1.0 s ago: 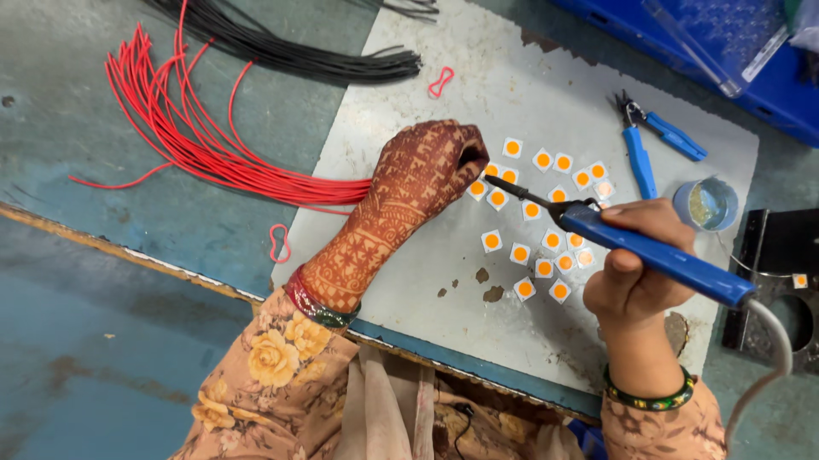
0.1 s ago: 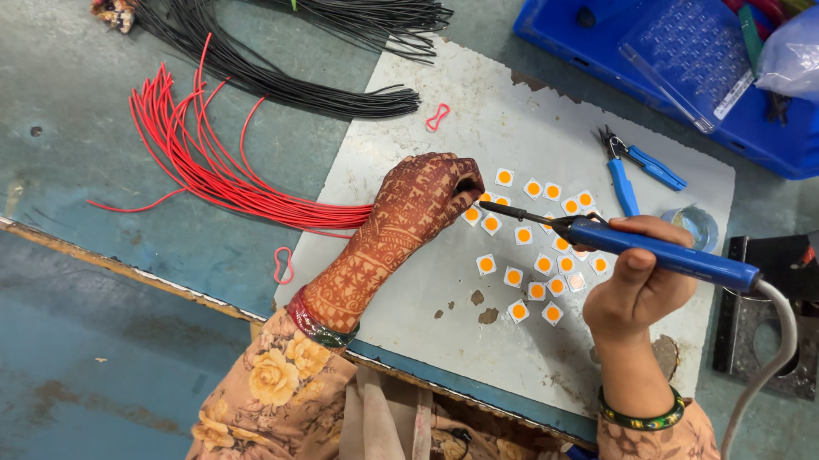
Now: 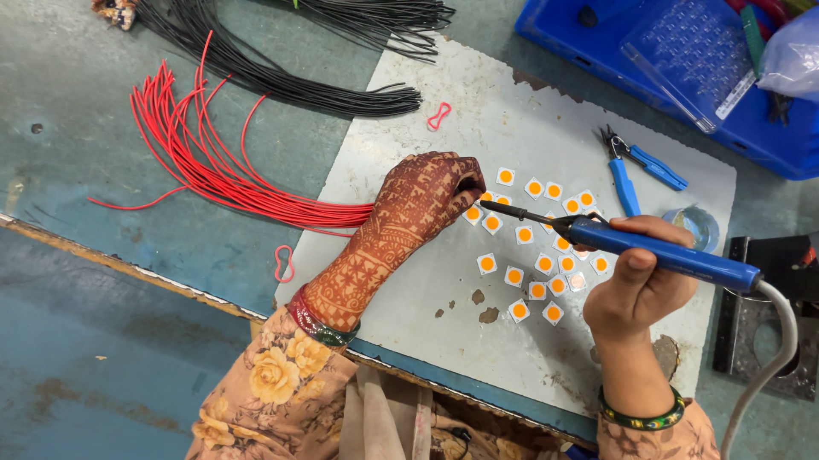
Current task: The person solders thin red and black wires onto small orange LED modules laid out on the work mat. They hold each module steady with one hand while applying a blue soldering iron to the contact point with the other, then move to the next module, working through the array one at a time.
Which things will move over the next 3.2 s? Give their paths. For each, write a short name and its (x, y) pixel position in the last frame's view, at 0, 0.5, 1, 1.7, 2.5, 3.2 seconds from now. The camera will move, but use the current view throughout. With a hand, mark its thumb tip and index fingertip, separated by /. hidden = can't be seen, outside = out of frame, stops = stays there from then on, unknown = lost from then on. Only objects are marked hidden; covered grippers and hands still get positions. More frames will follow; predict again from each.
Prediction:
blue soldering iron: (624, 244) (629, 248) (630, 248) (630, 249) (629, 249) (613, 256)
left hand: (477, 194)/(474, 188) (476, 193)/(471, 187) (475, 193)/(472, 186) (477, 194)/(475, 187) (472, 185)/(468, 178) (469, 180)/(464, 169)
right hand: (641, 258)/(623, 228) (647, 264)/(632, 231) (648, 265)/(631, 230) (649, 266)/(632, 231) (644, 268)/(630, 233) (612, 278)/(620, 238)

